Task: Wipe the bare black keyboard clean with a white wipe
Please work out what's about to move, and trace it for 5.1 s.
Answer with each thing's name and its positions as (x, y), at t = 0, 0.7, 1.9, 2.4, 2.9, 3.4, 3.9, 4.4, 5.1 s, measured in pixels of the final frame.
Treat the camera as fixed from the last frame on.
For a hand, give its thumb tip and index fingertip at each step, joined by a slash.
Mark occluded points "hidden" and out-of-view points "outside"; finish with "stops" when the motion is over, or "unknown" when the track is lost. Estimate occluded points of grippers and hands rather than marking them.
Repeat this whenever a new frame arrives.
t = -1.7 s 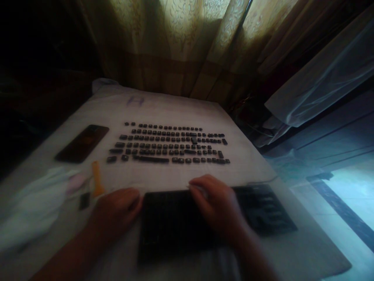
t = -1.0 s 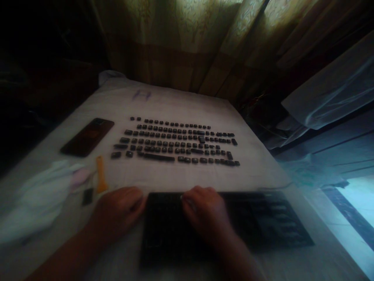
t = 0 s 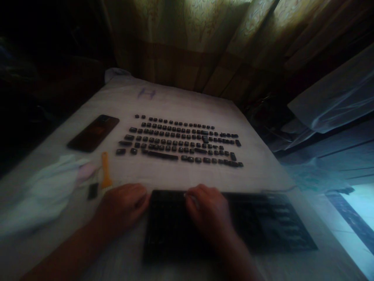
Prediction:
small white wipe: (185, 194) (181, 196) (178, 194) (178, 195) (177, 193) (171, 194) (171, 194) (170, 195) (157, 194)
right hand: (192, 195)/(187, 200) (187, 196)/(182, 200) (183, 195)/(179, 201) (184, 195)/(181, 202) (184, 193)/(180, 199) (176, 195)/(173, 202) (176, 193)/(173, 199) (176, 196)/(172, 200) (163, 194)/(160, 199)

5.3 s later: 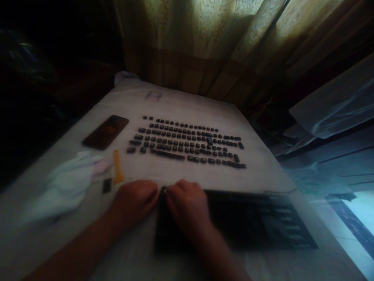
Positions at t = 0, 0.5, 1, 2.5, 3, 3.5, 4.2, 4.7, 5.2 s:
small white wipe: (165, 190) (164, 188) (200, 196) (138, 201) (108, 204) (113, 189) (130, 179) (125, 183) (122, 180)
right hand: (170, 192)/(168, 198) (169, 190)/(166, 195) (202, 196)/(197, 188) (154, 232)/(155, 206) (133, 209)/(137, 195) (140, 179)/(136, 186) (143, 184)/(139, 171) (137, 175)/(135, 170) (155, 165)/(149, 158)

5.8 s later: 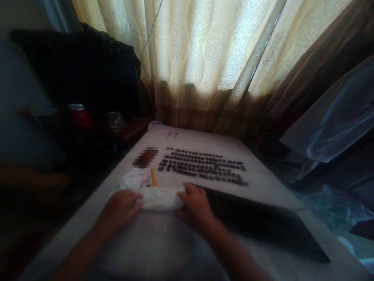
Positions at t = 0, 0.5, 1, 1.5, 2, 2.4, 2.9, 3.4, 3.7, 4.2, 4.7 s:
small white wipe: (161, 199) (170, 204) (171, 197) (180, 207) (182, 209) (191, 208) (197, 211) (209, 214) (207, 209) (197, 191) (190, 191)
left hand: (141, 204)/(143, 199) (158, 208)/(163, 205) (168, 190)/(171, 188) (181, 200)/(181, 194) (180, 196)/(184, 202) (192, 209)/(190, 205) (198, 206)/(192, 198) (206, 215)/(202, 215) (201, 208)/(200, 209) (185, 189)/(186, 190) (186, 193)/(190, 187)
right hand: (178, 209)/(176, 198) (184, 201)/(178, 201) (174, 207)/(167, 199) (188, 202)/(183, 199) (190, 209)/(182, 204) (190, 214)/(188, 195) (199, 218)/(193, 206) (209, 218)/(204, 213) (207, 211)/(201, 206) (203, 193)/(197, 192) (193, 194)/(192, 195)

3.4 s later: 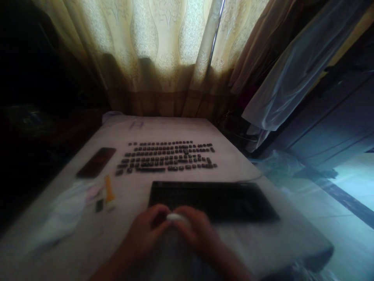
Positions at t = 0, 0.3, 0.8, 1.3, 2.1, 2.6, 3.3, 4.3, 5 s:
small white wipe: (176, 218) (172, 213) (163, 193) (156, 193) (158, 193) (158, 196) (163, 198) (160, 199) (158, 197)
left hand: (171, 221)/(169, 220) (166, 214)/(166, 215) (148, 194)/(151, 194) (150, 198)/(156, 188) (150, 200)/(156, 187) (150, 200)/(156, 188) (153, 199)/(156, 189) (153, 202)/(156, 208) (148, 200)/(155, 189)
right hand: (175, 223)/(170, 219) (172, 217)/(165, 212) (169, 193)/(163, 193) (160, 196)/(158, 197) (164, 192)/(159, 193) (165, 198)/(161, 200) (164, 193)/(160, 197) (167, 198)/(160, 200) (162, 200)/(159, 203)

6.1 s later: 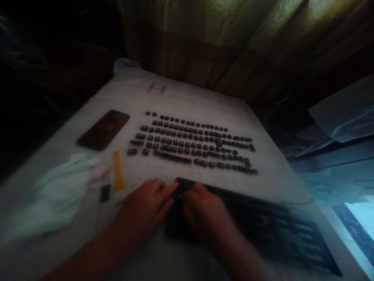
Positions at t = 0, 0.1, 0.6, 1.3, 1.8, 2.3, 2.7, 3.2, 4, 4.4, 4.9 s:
small white wipe: (182, 196) (182, 196) (189, 197) (195, 199) (195, 195) (196, 199) (208, 205) (188, 206) (193, 211) (188, 203) (187, 204)
left hand: (167, 200)/(177, 186) (167, 201)/(178, 186) (169, 200)/(178, 186) (168, 200)/(178, 186) (168, 199)/(178, 186) (169, 199)/(177, 185) (174, 200)/(177, 180) stops
right hand: (189, 202)/(181, 206) (191, 203)/(182, 205) (198, 204)/(190, 206) (205, 205)/(197, 208) (202, 200)/(196, 202) (203, 206)/(192, 204) (211, 210)/(202, 202) (194, 214)/(185, 211) (197, 215)/(186, 207) (194, 208)/(189, 211) (193, 212)/(187, 215)

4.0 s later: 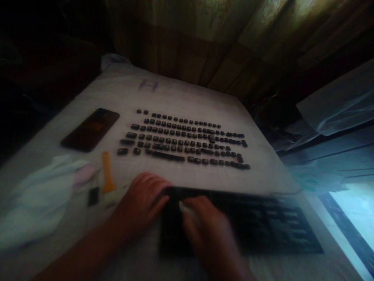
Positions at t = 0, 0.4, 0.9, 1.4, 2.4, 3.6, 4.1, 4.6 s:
small white wipe: (186, 209) (181, 201) (180, 202) (192, 212) (181, 212) (174, 203) (169, 209) (176, 212)
left hand: (167, 196)/(171, 188) (167, 197)/(171, 188) (168, 196)/(171, 188) (167, 198)/(169, 187) (164, 195)/(163, 200) (162, 195)/(170, 187) stops
right hand: (190, 213)/(179, 205) (187, 206)/(183, 210) (186, 210)/(181, 213) (193, 212)/(189, 213) (190, 220)/(180, 211) (184, 217)/(173, 213) (179, 221)/(168, 216) (186, 222)/(173, 215)

